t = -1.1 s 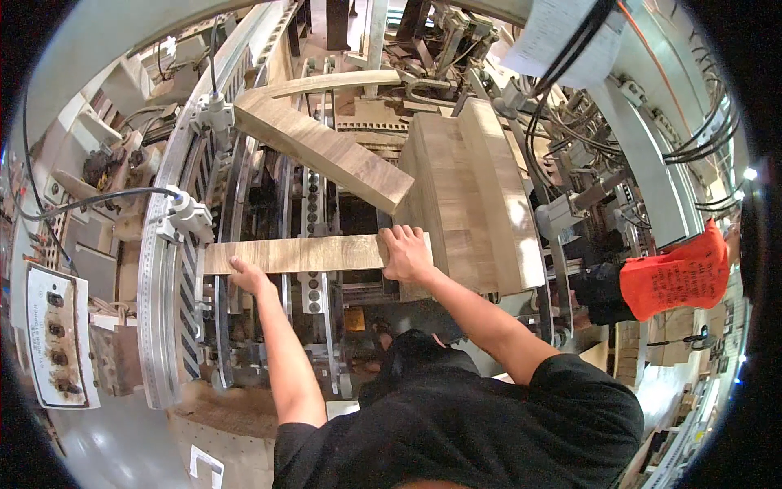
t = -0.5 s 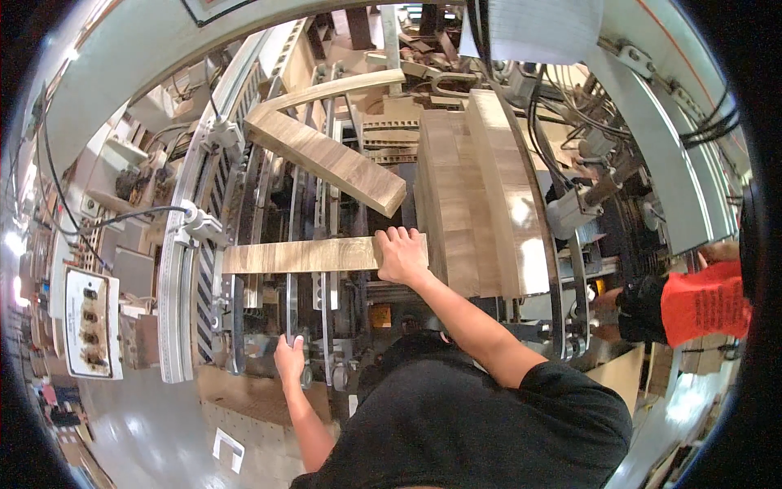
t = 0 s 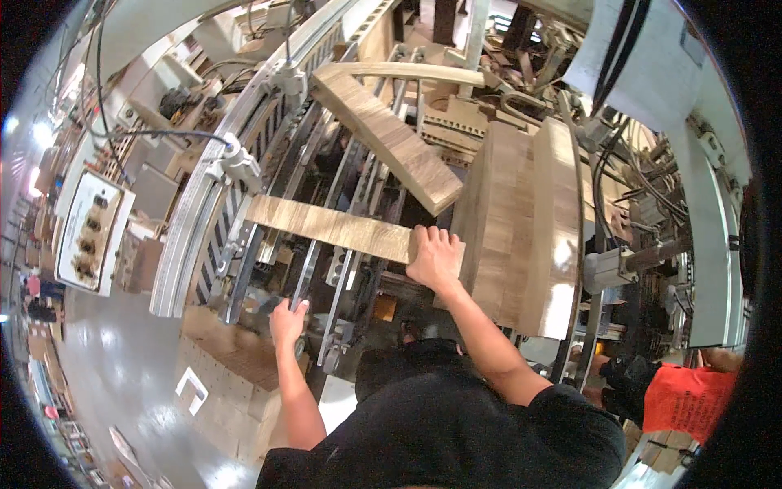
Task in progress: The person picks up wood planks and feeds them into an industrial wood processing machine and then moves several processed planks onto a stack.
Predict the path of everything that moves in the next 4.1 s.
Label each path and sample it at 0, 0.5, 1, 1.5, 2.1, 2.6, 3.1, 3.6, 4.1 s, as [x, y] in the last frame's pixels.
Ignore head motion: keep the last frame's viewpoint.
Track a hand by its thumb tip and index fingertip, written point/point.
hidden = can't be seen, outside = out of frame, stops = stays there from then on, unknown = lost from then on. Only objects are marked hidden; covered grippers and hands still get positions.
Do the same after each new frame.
light wood plank: [342, 229] [335, 229] [352, 259] [423, 252] [511, 230] [511, 214] stops
light wood plank: [391, 136] [391, 136] [391, 136] [391, 136] [391, 136] [391, 136] [391, 136] [364, 143] [330, 297]
left hand: [305, 303]/[296, 308] [307, 302]/[298, 307] [309, 297]/[301, 302] [308, 291]/[303, 297] [307, 291]/[300, 297] [302, 301]/[296, 305] [307, 302]/[298, 308] [313, 297]/[305, 301] [285, 264]/[299, 266]
right hand: [418, 257]/[422, 232] [419, 258]/[420, 225] [432, 318]/[441, 284] [438, 371]/[477, 355] [477, 291]/[496, 276] [499, 243]/[512, 230] [441, 165]/[473, 144] [446, 215]/[476, 181] [445, 354]/[460, 317]

